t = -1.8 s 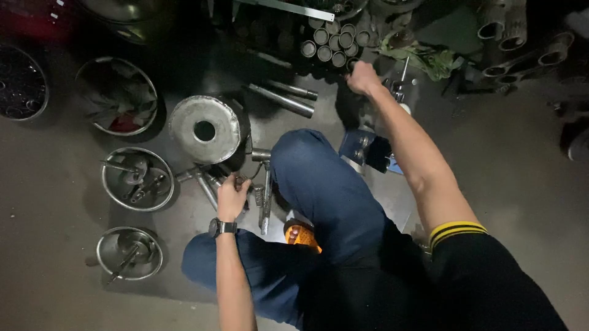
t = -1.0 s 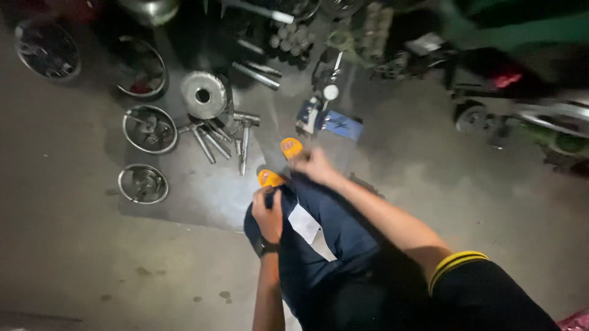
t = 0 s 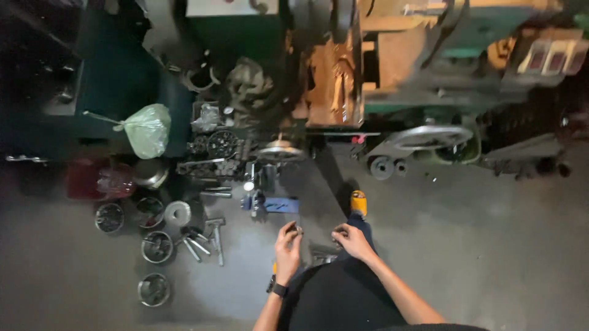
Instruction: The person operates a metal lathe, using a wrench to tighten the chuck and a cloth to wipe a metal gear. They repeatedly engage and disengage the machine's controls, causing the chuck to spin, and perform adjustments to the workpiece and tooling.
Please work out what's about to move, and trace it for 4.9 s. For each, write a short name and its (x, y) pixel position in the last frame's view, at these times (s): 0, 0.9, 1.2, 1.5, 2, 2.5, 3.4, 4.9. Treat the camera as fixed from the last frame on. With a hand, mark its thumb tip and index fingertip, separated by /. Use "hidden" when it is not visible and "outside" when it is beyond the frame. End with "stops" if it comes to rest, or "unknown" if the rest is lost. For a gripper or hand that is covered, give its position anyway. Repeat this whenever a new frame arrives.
small steel gear: (299, 230) (326, 180) (303, 159) (304, 91) (374, 53) (354, 17) (339, 12) outside
short steel cylindrical plug: hidden (232, 11) (237, 10) (320, 72) (372, 68) (358, 23) (343, 16) outside
round steel lathe chuck: (322, 18) (322, 18) (322, 18) (322, 18) (322, 18) (301, 15) stops
left hand: (298, 235)/(302, 235) (328, 184)/(329, 183) (306, 166)/(307, 166) (308, 105)/(296, 96) (378, 64)/(368, 45) outside outside outside
right hand: (333, 233)/(334, 233) (235, 27)/(245, 6) (226, 25)/(225, 11) (320, 85)/(319, 73) (366, 79)/(365, 70) (348, 35)/(352, 25) (338, 29)/(339, 20) outside

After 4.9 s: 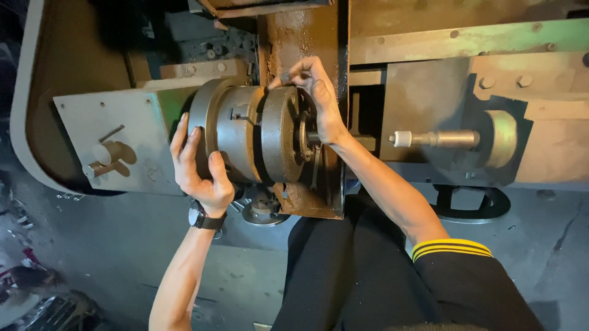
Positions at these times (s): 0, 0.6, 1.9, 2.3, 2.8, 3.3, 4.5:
short steel cylindrical plug: (315, 138) (353, 142) hidden hidden hidden hidden hidden
round steel lathe chuck: (250, 132) (256, 140) (233, 184) (245, 112) (243, 114) stops
long curved metal rod tool: hidden hidden (293, 244) (304, 238) (292, 227) (289, 216) (293, 202)
left hand: (211, 153)/(197, 130) (210, 159)/(193, 149) (230, 222)/(223, 221) (317, 137)/(324, 119) (319, 139)/(322, 117) (320, 138)/(324, 115) (325, 131)/(327, 110)
right hand: (317, 89)/(290, 79) (351, 136)/(355, 123) (308, 267)/(311, 271) (317, 254)/(298, 248) (294, 237)/(281, 219) (292, 228)/(285, 214) (297, 216)/(290, 206)

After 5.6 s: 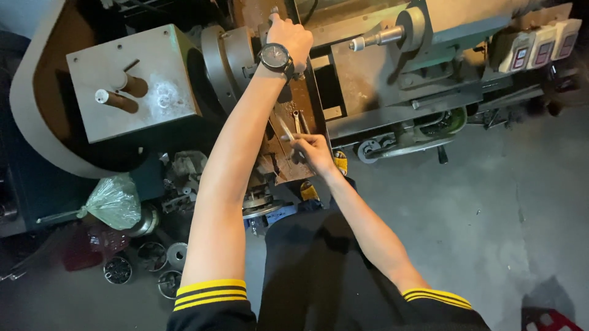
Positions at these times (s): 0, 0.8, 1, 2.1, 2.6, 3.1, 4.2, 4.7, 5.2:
round steel lathe chuck: (234, 64) (234, 62) (248, 72) (248, 72) (248, 72) (248, 72) hidden hidden hidden
long curved metal rod tool: (288, 131) (306, 148) (316, 143) hidden hidden hidden hidden hidden hidden
sliding grinding spindle carriage with switches: (465, 17) (465, 17) (465, 17) (465, 17) (465, 17) (476, 7) (375, 48) (425, 19) (425, 19)
left hand: (300, 63)/(298, 48) (311, 56)/(299, 46) (326, 31)/(321, 18) unknown
right hand: (292, 141)/(283, 139) (323, 160)/(308, 163) (326, 154)/(321, 158) unknown

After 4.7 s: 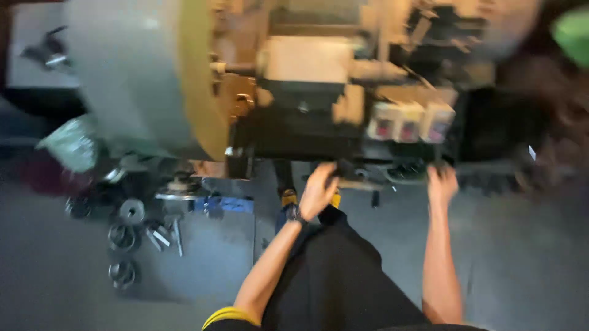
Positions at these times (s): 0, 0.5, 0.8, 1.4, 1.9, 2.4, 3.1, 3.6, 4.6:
small chrome handwheel: (179, 194) (179, 194) (179, 194) (179, 194) (179, 194) (184, 193) (191, 195) stops
left hand: (336, 180)/(334, 166) (379, 123)/(380, 101) (381, 121)/(379, 100) (373, 132)/(375, 110) (222, 199)/(217, 192) (199, 195)/(161, 190) (202, 200)/(169, 191) stops
right hand: (423, 168)/(439, 162) (401, 125)/(440, 120) (414, 127)/(440, 122) (449, 126)/(447, 127) (389, 202)/(392, 208) (373, 200)/(377, 204) (306, 202)/(312, 200) (359, 212)/(361, 212) (308, 200)/(316, 200)

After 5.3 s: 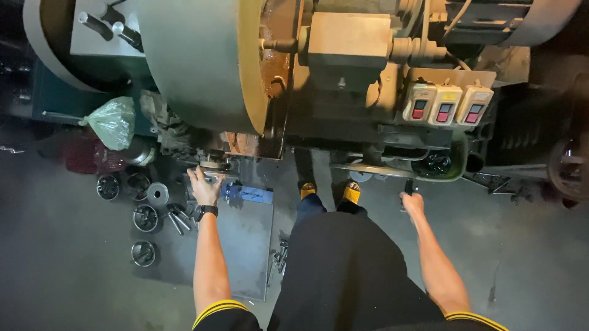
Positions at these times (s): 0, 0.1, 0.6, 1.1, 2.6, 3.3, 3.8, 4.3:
sliding grinding spindle carriage with switches: (349, 40) (349, 40) (341, 43) (346, 42) (347, 39) (342, 38) (366, 23) (366, 23)
left hand: (223, 177)/(197, 165) (223, 177)/(198, 165) (224, 178)/(198, 166) (222, 179)/(198, 166) (219, 178)/(197, 164) (342, 191)/(339, 177) (408, 130)/(421, 111) (404, 127)/(422, 109)
right hand: (398, 194)/(400, 198) (399, 195)/(403, 198) (330, 185)/(334, 187) (383, 198)/(386, 199) (389, 195)/(390, 198) (373, 194)/(380, 200) (428, 147)/(447, 116) (431, 147)/(446, 114)

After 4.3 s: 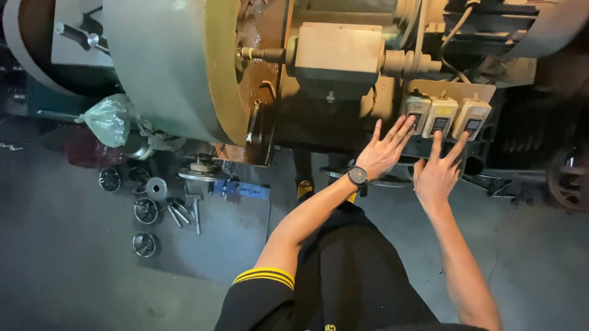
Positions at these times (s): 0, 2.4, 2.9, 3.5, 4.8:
short steel cylindrical plug: hidden hidden (129, 72) (225, 139) (240, 54)
large handwheel with crank handle: (368, 178) (361, 174) (352, 178) stops
left hand: (395, 143)/(414, 126) (44, 2)/(50, 8) (144, 83)/(134, 71) (216, 142)/(220, 120) (161, 37)/(157, 17)
right hand: (424, 162)/(439, 132) (382, 206)/(386, 207) (331, 203)/(333, 202) (222, 146)/(223, 133) (239, 57)/(240, 48)

